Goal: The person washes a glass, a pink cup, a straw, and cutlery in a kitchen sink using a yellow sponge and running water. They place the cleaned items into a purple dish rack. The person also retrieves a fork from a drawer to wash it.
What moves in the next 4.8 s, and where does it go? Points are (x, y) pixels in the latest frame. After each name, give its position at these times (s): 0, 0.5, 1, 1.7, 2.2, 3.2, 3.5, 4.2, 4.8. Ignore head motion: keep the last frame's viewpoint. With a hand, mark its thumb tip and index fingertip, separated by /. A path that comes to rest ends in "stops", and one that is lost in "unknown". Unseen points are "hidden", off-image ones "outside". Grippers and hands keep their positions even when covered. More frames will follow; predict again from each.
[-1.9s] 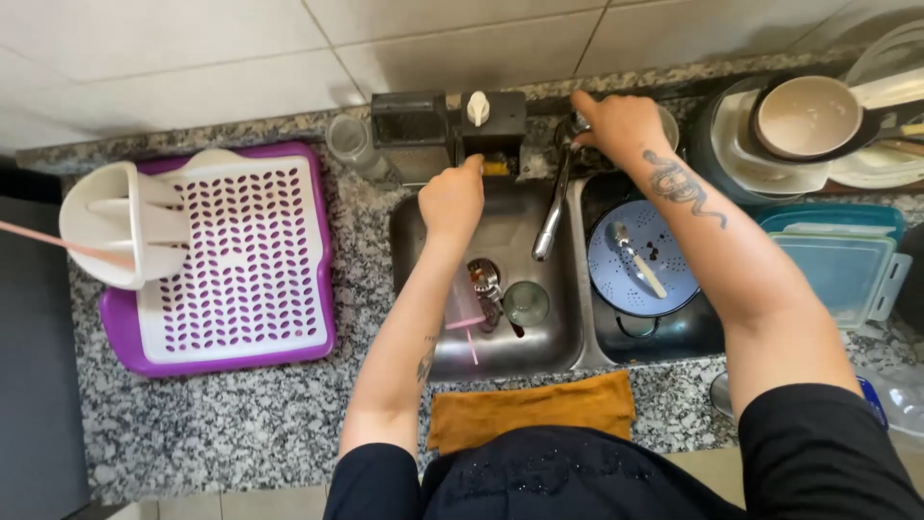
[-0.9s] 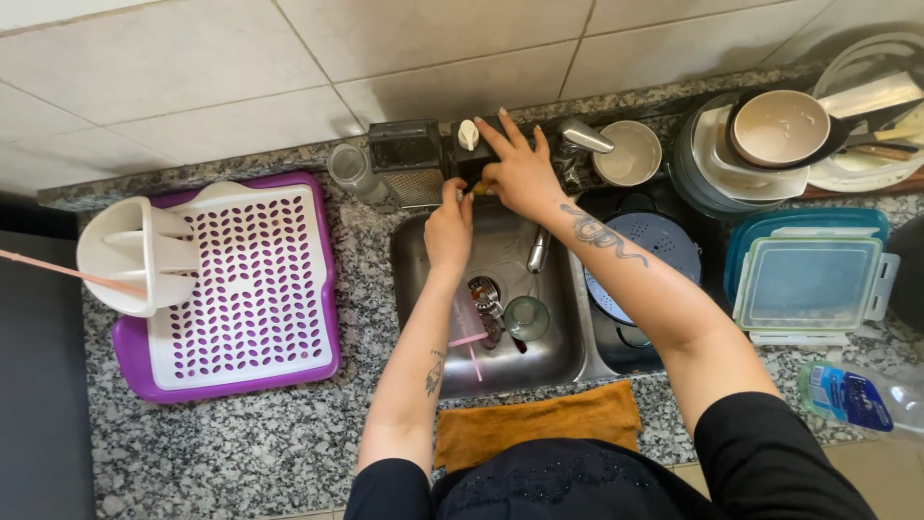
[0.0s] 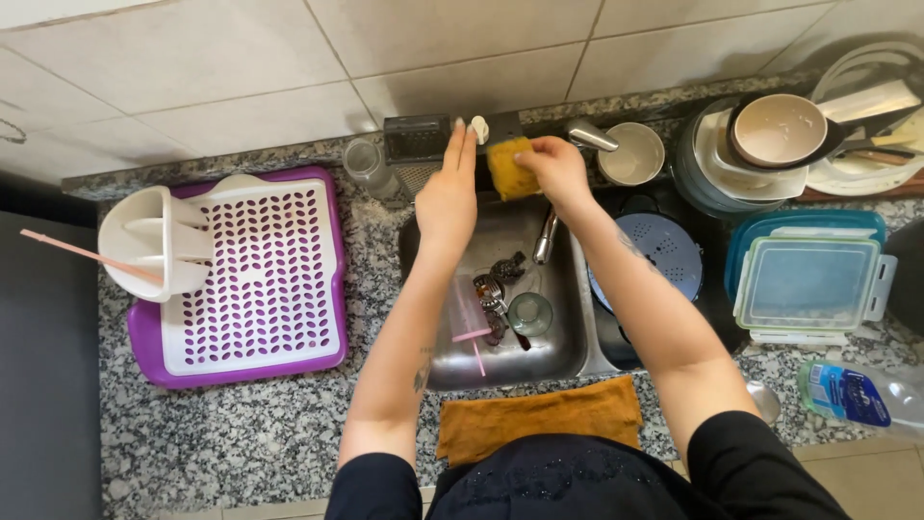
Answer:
yellow sponge: (511, 168) (490, 161) (564, 267) (519, 252) (531, 282) hidden hidden hidden (521, 265)
clear drinking glass: (530, 313) (530, 313) (530, 313) (533, 311) (512, 275) (507, 287) (507, 284) (507, 303) (504, 282)
left hand: (457, 183)/(469, 131) (467, 157)/(474, 127) (429, 367)/(434, 348) (528, 346)/(531, 305) (520, 270)/(497, 259) (531, 287)/(520, 275) (531, 285)/(513, 268) (521, 295)/(515, 279) (493, 240)/(520, 269)
right hand: (516, 153)/(522, 145) (492, 150)/(498, 146) (568, 255)/(567, 242) (512, 248)/(516, 268) (515, 294)/(539, 265) (502, 262)/(515, 281) (494, 246)/(517, 265) (505, 281)/(512, 291) (514, 287)/(493, 272)

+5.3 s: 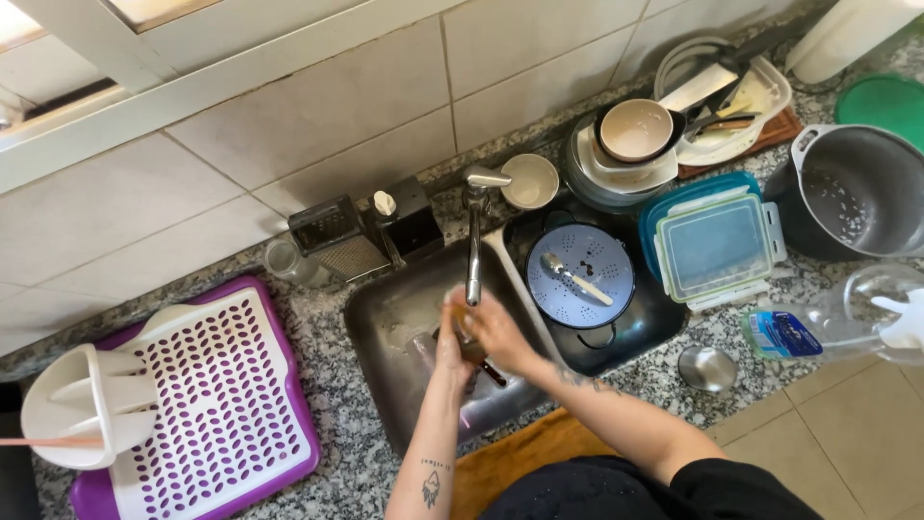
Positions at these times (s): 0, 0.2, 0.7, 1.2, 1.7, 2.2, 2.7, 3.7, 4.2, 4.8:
yellow sponge: (462, 318) (464, 315) (469, 308) (456, 368) (461, 338) hidden hidden hidden hidden hidden
clear drinking glass: (465, 332) (461, 327) (465, 340) (456, 349) (457, 338) (460, 331) (471, 319) (449, 315) (475, 319) (464, 314)
left hand: (448, 287)/(469, 312) (450, 305)/(481, 309) (466, 323)/(473, 322) (471, 359)/(466, 323) (482, 358)/(452, 314) (461, 285)/(469, 303) (492, 281)/(487, 293) (422, 308)/(438, 307) (473, 283)/(485, 276) (483, 288)/(481, 278)
right hand: (457, 317)/(445, 302) (475, 283)/(467, 294) (452, 289)/(457, 302) (460, 369)/(458, 358) (433, 308)/(442, 323) (459, 363)/(452, 348) (479, 346)/(466, 340) (448, 344)/(433, 330) (481, 336)/(482, 330) (469, 332)/(475, 332)

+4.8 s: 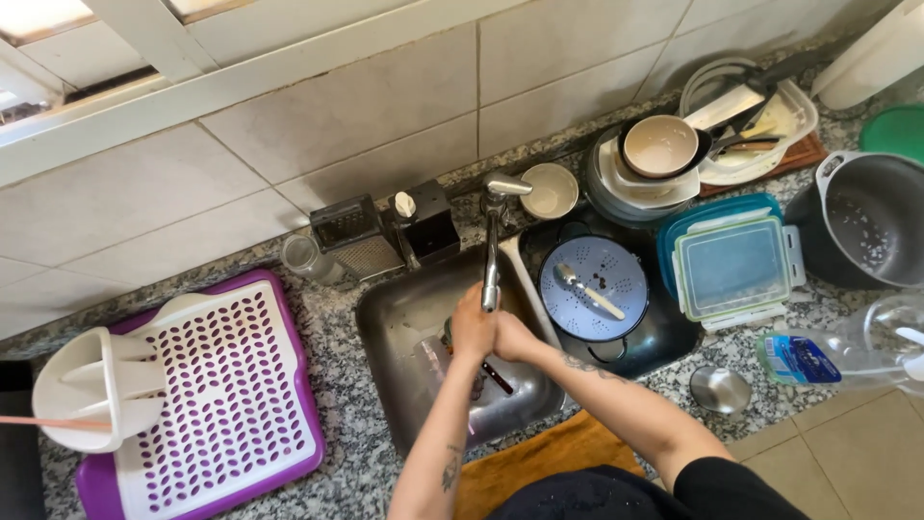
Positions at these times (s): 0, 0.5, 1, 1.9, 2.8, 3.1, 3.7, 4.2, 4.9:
clear drinking glass: (475, 319) (466, 314) (467, 325) (480, 304) (476, 312) (461, 319) (495, 308) (462, 316) (458, 316)
left hand: (496, 294)/(493, 284) (456, 315)/(453, 293) (442, 312)/(465, 316) (441, 329)/(477, 328) (465, 347)/(465, 319) (442, 320)/(441, 317) (514, 277)/(508, 285) (433, 301)/(478, 328) (431, 302)/(453, 310)
right hand: (478, 338)/(484, 338) (461, 304)/(461, 305) (467, 347)/(470, 331) (487, 346)/(483, 327) (477, 288)/(472, 304) (464, 341)/(451, 319) (493, 333)/(490, 324) (479, 337)/(463, 333) (461, 345)/(443, 329)

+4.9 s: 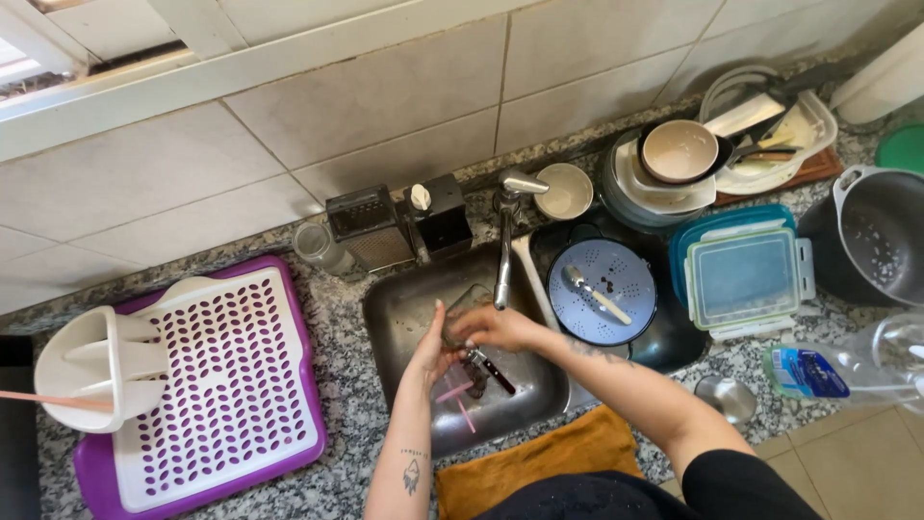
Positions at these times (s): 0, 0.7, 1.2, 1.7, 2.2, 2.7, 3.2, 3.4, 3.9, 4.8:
clear drinking glass: (466, 315) (477, 325) (351, 361) (163, 332) stops
translucent plastic cup: (442, 356) (442, 356) (442, 356) (442, 356) (442, 356) (442, 356) (459, 369) (466, 345) (477, 353) (458, 336)
pink lid with straw: (455, 391) (455, 391) (455, 391) (455, 391) (455, 391) (455, 391) (484, 385) (472, 327) (439, 335) (427, 353)
left hand: (440, 300)/(460, 309) (450, 330)/(487, 330) (390, 369)/(335, 341) (199, 324)/(125, 333) (481, 338)/(483, 318) (531, 311)/(526, 306) (448, 393)/(473, 350) (486, 345)/(454, 317) (432, 322)/(442, 344) (444, 315)/(430, 336)
right hand: (469, 344)/(451, 328) (475, 348)/(470, 341) (480, 319)/(475, 319) (484, 325)/(483, 322) (486, 313)/(483, 302) (557, 341)/(567, 294) (529, 351)/(519, 338) (534, 358)/(514, 336) (476, 384)/(485, 336) (482, 308)/(493, 292)

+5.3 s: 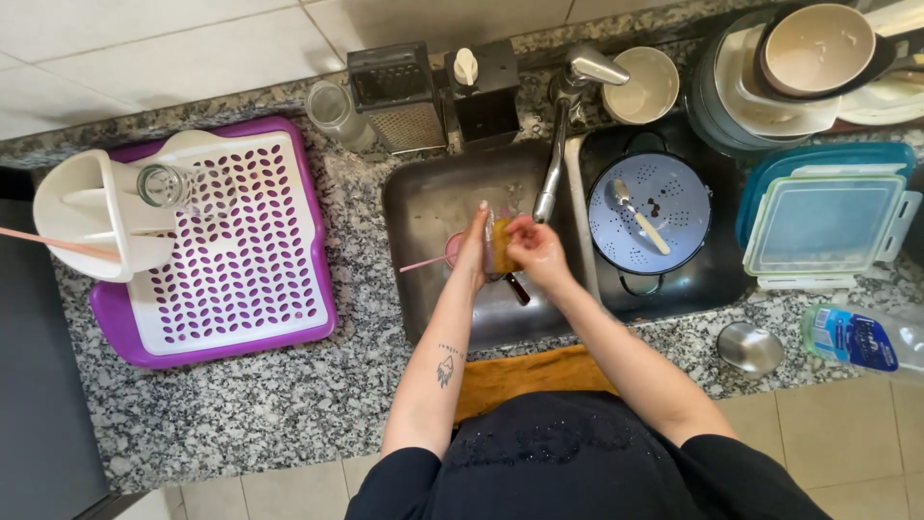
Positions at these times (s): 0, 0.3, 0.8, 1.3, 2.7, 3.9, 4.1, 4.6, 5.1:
yellow sponge: (504, 246) (519, 200) (505, 238) (513, 241) (476, 207) (498, 250) (502, 257) (528, 261) (528, 261)
translucent plastic cup: (495, 243) (516, 256) (496, 242) (502, 243) (487, 227) (480, 210) (453, 199) (528, 225) (531, 233)
left hand: (503, 198)/(500, 211) (515, 228)/(532, 240) (510, 267)/(492, 220) (508, 269)/(497, 227) (476, 196)/(498, 201) (457, 186)/(481, 188) (448, 177)/(416, 195) (461, 285)/(456, 273) (473, 267)/(479, 265)
right hand: (505, 251)/(507, 228) (521, 196)/(513, 184) (477, 209)/(485, 222) (485, 185)/(487, 219) (466, 222)/(453, 218) (482, 231)/(477, 217) (492, 278)/(486, 238) (536, 253)/(529, 252) (531, 259)/(527, 259)

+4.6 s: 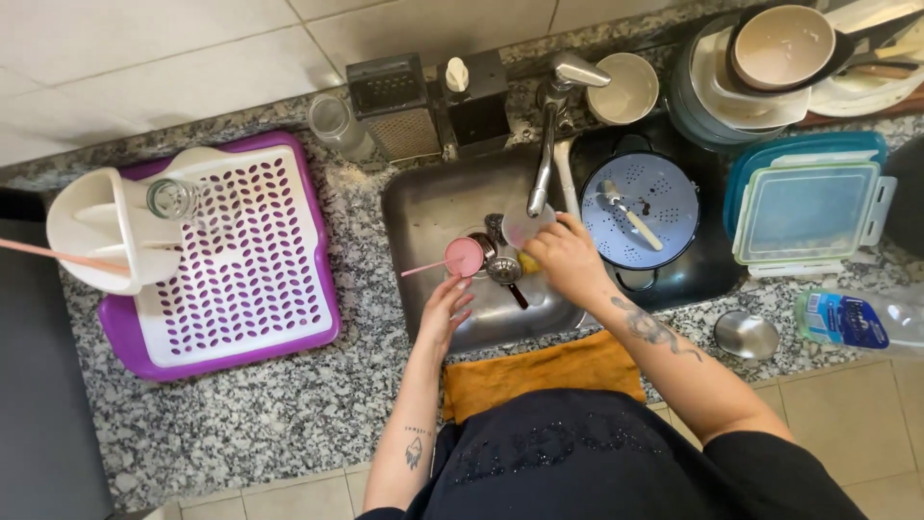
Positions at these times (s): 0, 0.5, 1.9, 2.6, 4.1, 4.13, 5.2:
yellow sponge: (530, 263) (530, 263) (530, 263) (530, 263) (530, 263) (530, 263) (503, 257)
translucent plastic cup: (527, 225) (531, 233) (517, 222) (516, 231) (136, 194) (140, 192) (154, 194)
left hand: (465, 286)/(459, 276) (476, 268)/(482, 268) (464, 326)/(465, 310) (480, 318)/(478, 299) (118, 191)/(65, 197) (123, 190)/(68, 197) (453, 256)/(460, 268)
right hand: (537, 251)/(530, 250) (532, 257)/(528, 257) (535, 244)/(526, 241) (538, 244)/(530, 242) (514, 240)/(512, 232) (512, 244)/(511, 232) (505, 244)/(495, 242)

